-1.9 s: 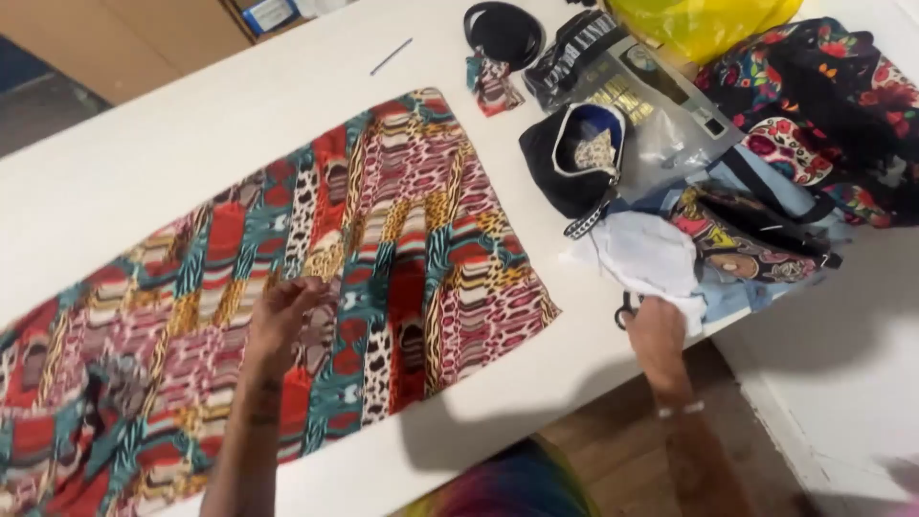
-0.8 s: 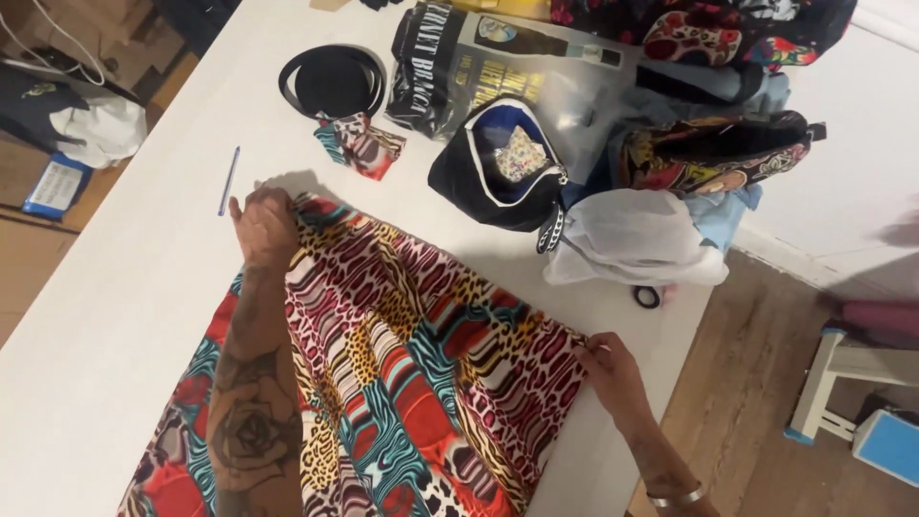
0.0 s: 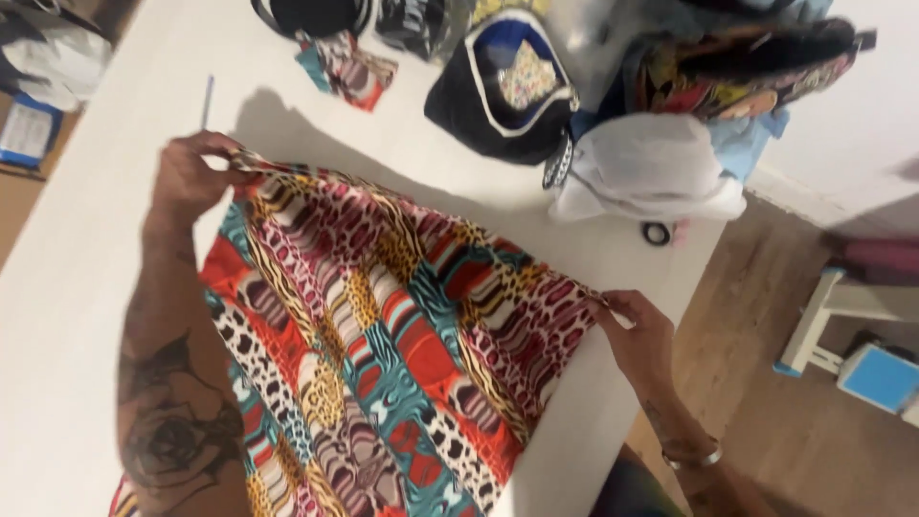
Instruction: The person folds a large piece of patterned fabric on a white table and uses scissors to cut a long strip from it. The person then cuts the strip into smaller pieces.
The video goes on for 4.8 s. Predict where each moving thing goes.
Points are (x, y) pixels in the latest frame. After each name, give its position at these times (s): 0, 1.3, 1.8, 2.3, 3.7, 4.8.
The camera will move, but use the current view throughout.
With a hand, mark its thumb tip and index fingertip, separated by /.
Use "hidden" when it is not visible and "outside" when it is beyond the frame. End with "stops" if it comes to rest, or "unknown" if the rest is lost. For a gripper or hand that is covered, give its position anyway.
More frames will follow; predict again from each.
colorful animal-print fabric: (373, 359) (331, 431) (332, 425) (337, 430) (328, 448) (346, 427)
left hand: (260, 177)/(249, 156) (158, 298)/(179, 272) (168, 296)/(178, 281) (172, 303)/(179, 288) (179, 299)/(189, 286) (226, 231)/(222, 199)
right hand: (590, 305)/(598, 302) (532, 441)/(525, 445) (536, 454)/(519, 452) (529, 464)/(516, 460) (541, 459)/(523, 458) (551, 376)/(560, 376)

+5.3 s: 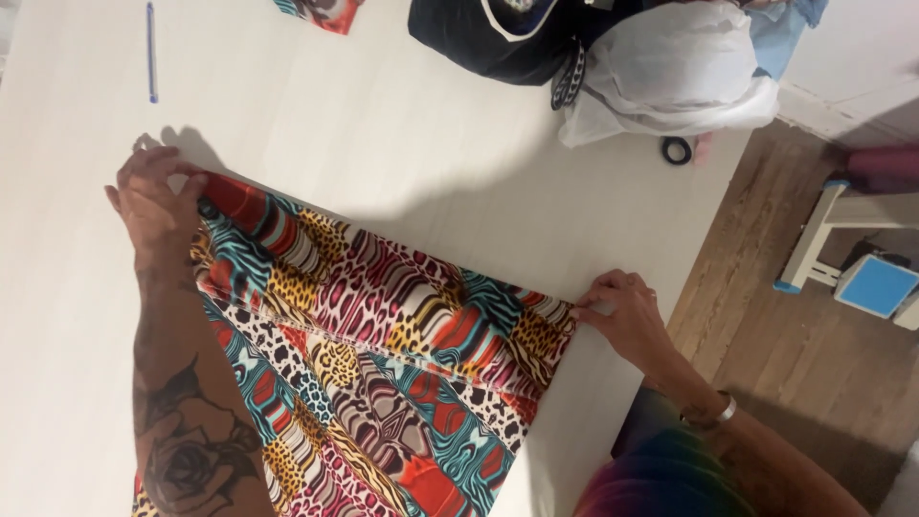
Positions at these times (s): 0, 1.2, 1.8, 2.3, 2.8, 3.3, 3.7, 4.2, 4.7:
colorful animal-print fabric: (366, 381) (310, 451) (307, 457) (308, 467) (313, 470) (306, 473) (321, 491) (325, 472) (364, 451)
left hand: (202, 176)/(198, 174) (291, 308)/(246, 285) (215, 295)/(176, 279) (199, 288)/(161, 266) (212, 292)/(171, 273) (202, 304)/(146, 292) (538, 360)/(528, 345) (565, 297)/(553, 298) (572, 316)/(585, 314)
right hand: (573, 310)/(581, 311) (378, 333)/(339, 288) (315, 293)/(260, 240) (268, 266)/(219, 210) (227, 272)/(177, 235) (254, 265)/(199, 224) (203, 177)/(189, 166) (186, 191)/(181, 187) (196, 188)/(194, 184)

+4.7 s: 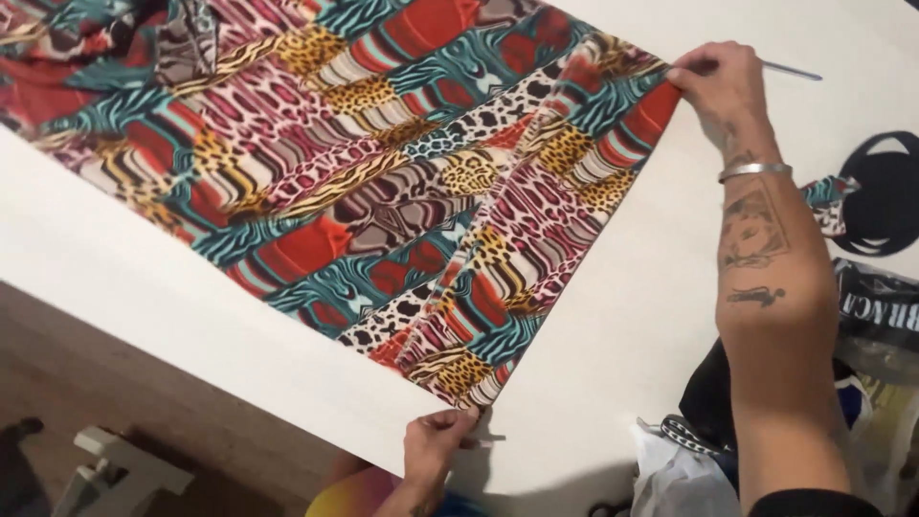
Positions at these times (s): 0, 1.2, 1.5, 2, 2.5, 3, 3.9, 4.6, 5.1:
colorful animal-print fabric: (345, 165) (363, 163) (373, 170) (377, 172) (383, 167) (370, 167) (396, 178) (404, 172) (396, 173)
left hand: (478, 410)/(476, 420) (477, 420)/(473, 429) (489, 432)/(479, 446) (500, 437)/(489, 444) (465, 420)/(451, 418) (447, 394)/(439, 391) (535, 480)/(535, 477) (545, 461)/(539, 459) (498, 425)/(490, 437)
right hand: (670, 73)/(674, 73) (678, 64)/(683, 68) (688, 66)/(692, 72) (703, 78)/(706, 82) (697, 52)/(701, 44) (634, 62)/(642, 62) (752, 91)/(755, 82) (736, 106)/(738, 103) (692, 56)/(697, 60)

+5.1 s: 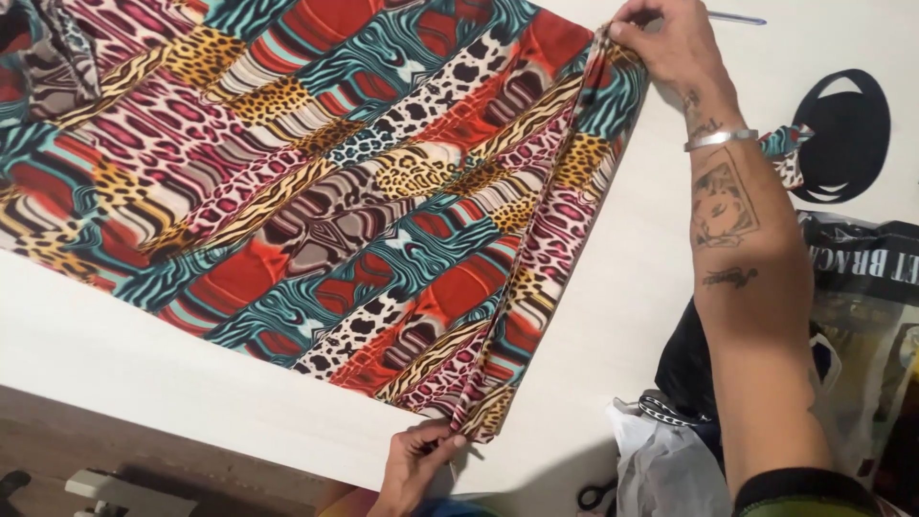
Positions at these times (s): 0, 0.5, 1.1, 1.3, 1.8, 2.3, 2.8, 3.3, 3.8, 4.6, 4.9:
colorful animal-print fabric: (316, 194) (310, 190) (311, 192) (310, 194) (307, 196) (312, 195) (310, 196) (266, 163) (271, 158) (258, 155) (261, 145)
left hand: (464, 439)/(458, 452) (438, 426)/(429, 448) (423, 416)/(436, 428) (417, 410)/(431, 432) (404, 406)/(417, 426) (410, 406)/(421, 429) (408, 404)/(417, 437) (394, 388)/(377, 389) (397, 373)/(387, 364) (383, 388)/(378, 377) (380, 384)/(375, 375)
right hand: (611, 26)/(618, 30) (573, 16)/(587, 17) (554, 13)/outside (552, 13)/outside (551, 16)/outside (570, 27)/(585, 24) (559, 20)/(588, 3) (508, 374)/(526, 358) (447, 433)/(473, 415) (450, 435)/(454, 425) (452, 440)/(444, 428)

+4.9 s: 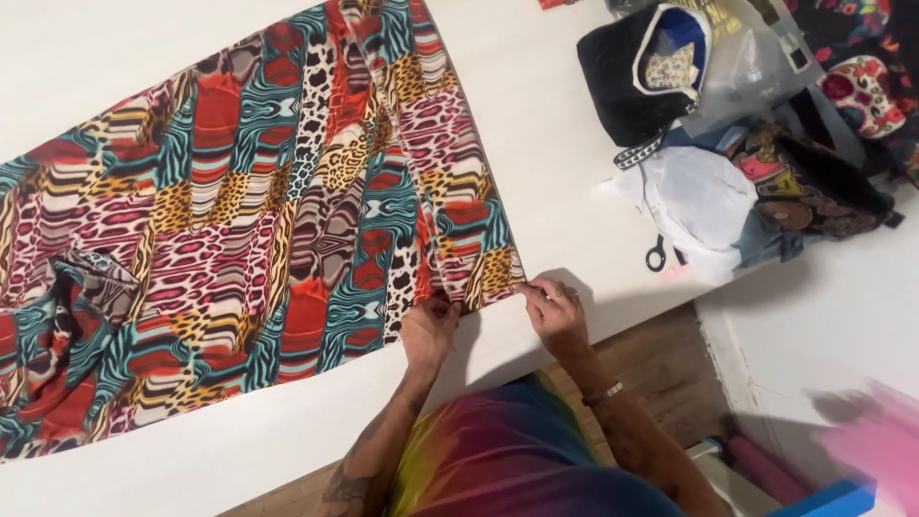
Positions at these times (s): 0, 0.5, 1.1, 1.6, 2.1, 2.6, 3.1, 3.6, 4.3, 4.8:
colorful animal-print fabric: (258, 230) (251, 211) (252, 185) (252, 177) (282, 180) (291, 167) (285, 167) (279, 193) (270, 218) (309, 198)
left hand: (457, 309)/(452, 311) (414, 160)/(394, 113) (349, 1)/outside outside/(359, 9) (336, 1)/(348, 21) outside (450, 67)/(452, 24) (405, 195)/(384, 154) (310, 87)/(317, 85) (349, 32)/(340, 27)
right hand: (527, 293)/(514, 289) (479, 256)/(478, 216) (444, 316)/(436, 264) (442, 319)/(440, 266) (439, 315)/(436, 261) (452, 327)/(440, 284) (477, 272)/(493, 218) (504, 265)/(518, 218) (470, 323)/(481, 301) (446, 316)/(461, 299)

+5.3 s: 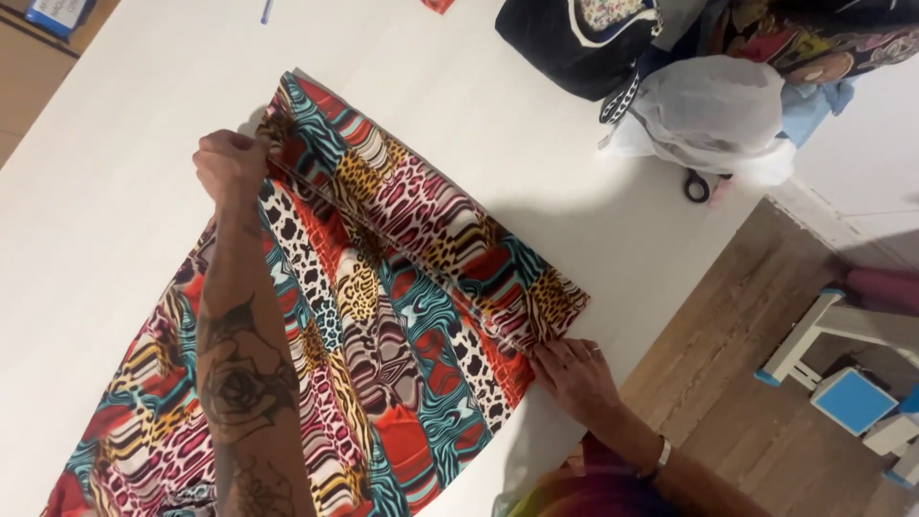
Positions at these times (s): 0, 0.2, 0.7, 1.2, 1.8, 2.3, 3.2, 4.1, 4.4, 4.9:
colorful animal-print fabric: (330, 337) (330, 334) (334, 330) (333, 330) (332, 335) (326, 336) (334, 334) (350, 323) stops
left hand: (262, 142)/(256, 146) (271, 144)/(262, 146) (248, 146)/(244, 149) (246, 157)/(241, 160) (269, 153)/(247, 152) (264, 147)/(242, 142) (260, 175)/(232, 173) (323, 135)/(332, 112) (319, 102)/(320, 113) (304, 109)/(319, 107)
right hand: (534, 365)/(536, 351) (535, 363)/(536, 350) (538, 367)/(536, 357) (539, 368)/(537, 362) (540, 362)/(541, 358) (541, 361)/(542, 357) (537, 379)/(536, 373) (572, 305)/(584, 294) (582, 291)/(585, 292) (584, 283)/(590, 285)

